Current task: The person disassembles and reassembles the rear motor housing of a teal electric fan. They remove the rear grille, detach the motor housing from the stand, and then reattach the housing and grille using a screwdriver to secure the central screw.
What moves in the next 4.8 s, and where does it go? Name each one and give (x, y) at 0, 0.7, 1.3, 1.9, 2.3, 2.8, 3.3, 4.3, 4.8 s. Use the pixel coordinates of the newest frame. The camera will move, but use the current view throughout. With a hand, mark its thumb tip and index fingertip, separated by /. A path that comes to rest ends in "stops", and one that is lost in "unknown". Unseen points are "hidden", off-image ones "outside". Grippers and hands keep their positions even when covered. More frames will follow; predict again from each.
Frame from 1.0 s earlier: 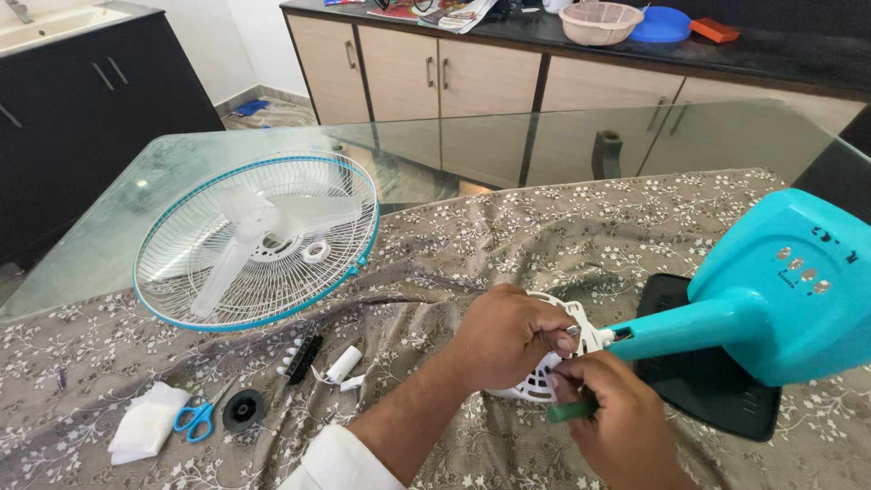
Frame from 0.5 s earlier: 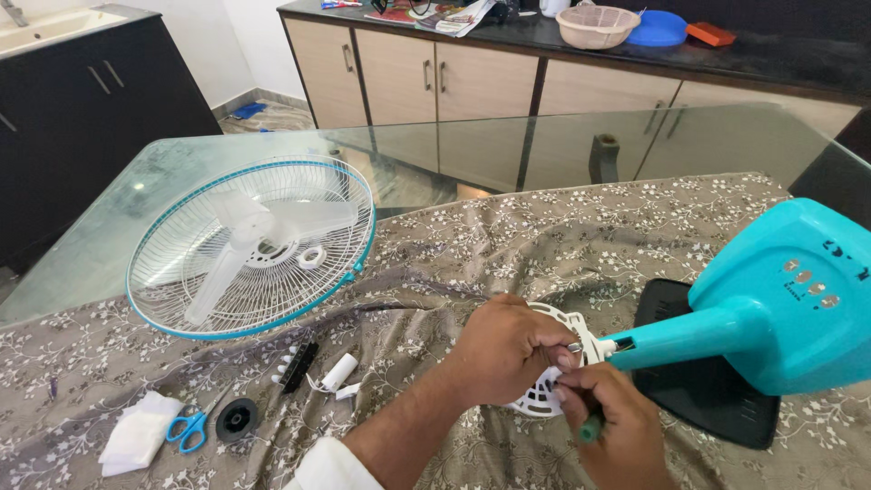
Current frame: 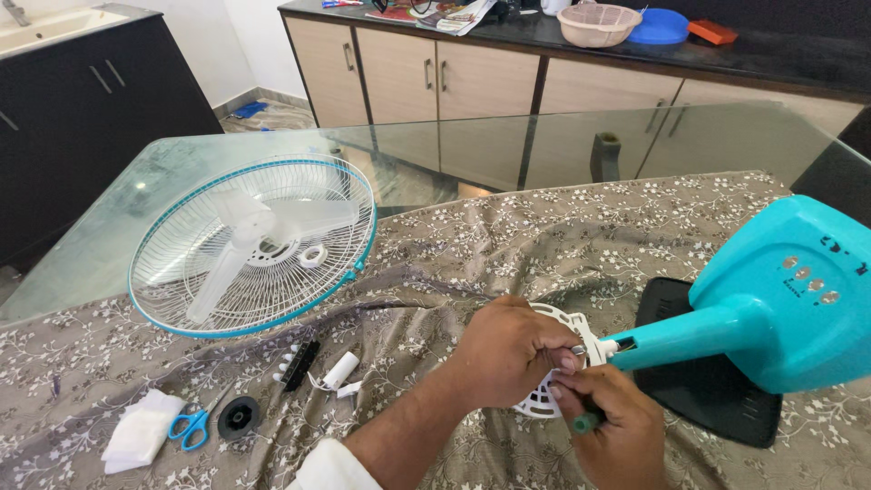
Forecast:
green-handled screwdriver: (585, 421) (588, 431) (565, 434) (583, 415) (576, 423) (565, 430) (571, 441) (571, 439) (636, 398)
right hand: (556, 390)/(563, 378) (560, 397)/(565, 387) (557, 411)/(556, 390) (560, 405)/(568, 396) (570, 406)/(568, 385) (559, 397)/(562, 377) (562, 410)/(558, 396) (561, 402)/(561, 389) (600, 379)/(612, 361)

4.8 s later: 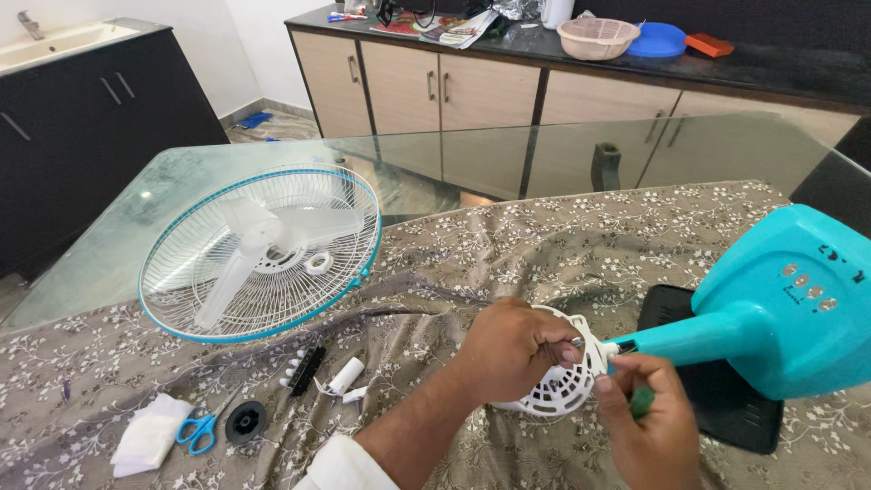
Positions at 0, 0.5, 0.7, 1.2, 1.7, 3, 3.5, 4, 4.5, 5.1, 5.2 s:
green-handled screwdriver: (640, 402) (651, 352) (638, 348) (617, 355) (619, 359) (603, 364) (606, 366) (605, 354) (610, 362) (600, 366) (592, 361)
right hand: (603, 383)/(615, 365) (659, 342)/(643, 324) (643, 346)/(652, 328) (607, 359)/(661, 311) (611, 364)/(669, 332) (597, 381)/(640, 342) (594, 369)/(626, 337) (600, 362)/(623, 323) (602, 379)/(651, 346) (603, 372)/(627, 351) (608, 376)/(617, 342)

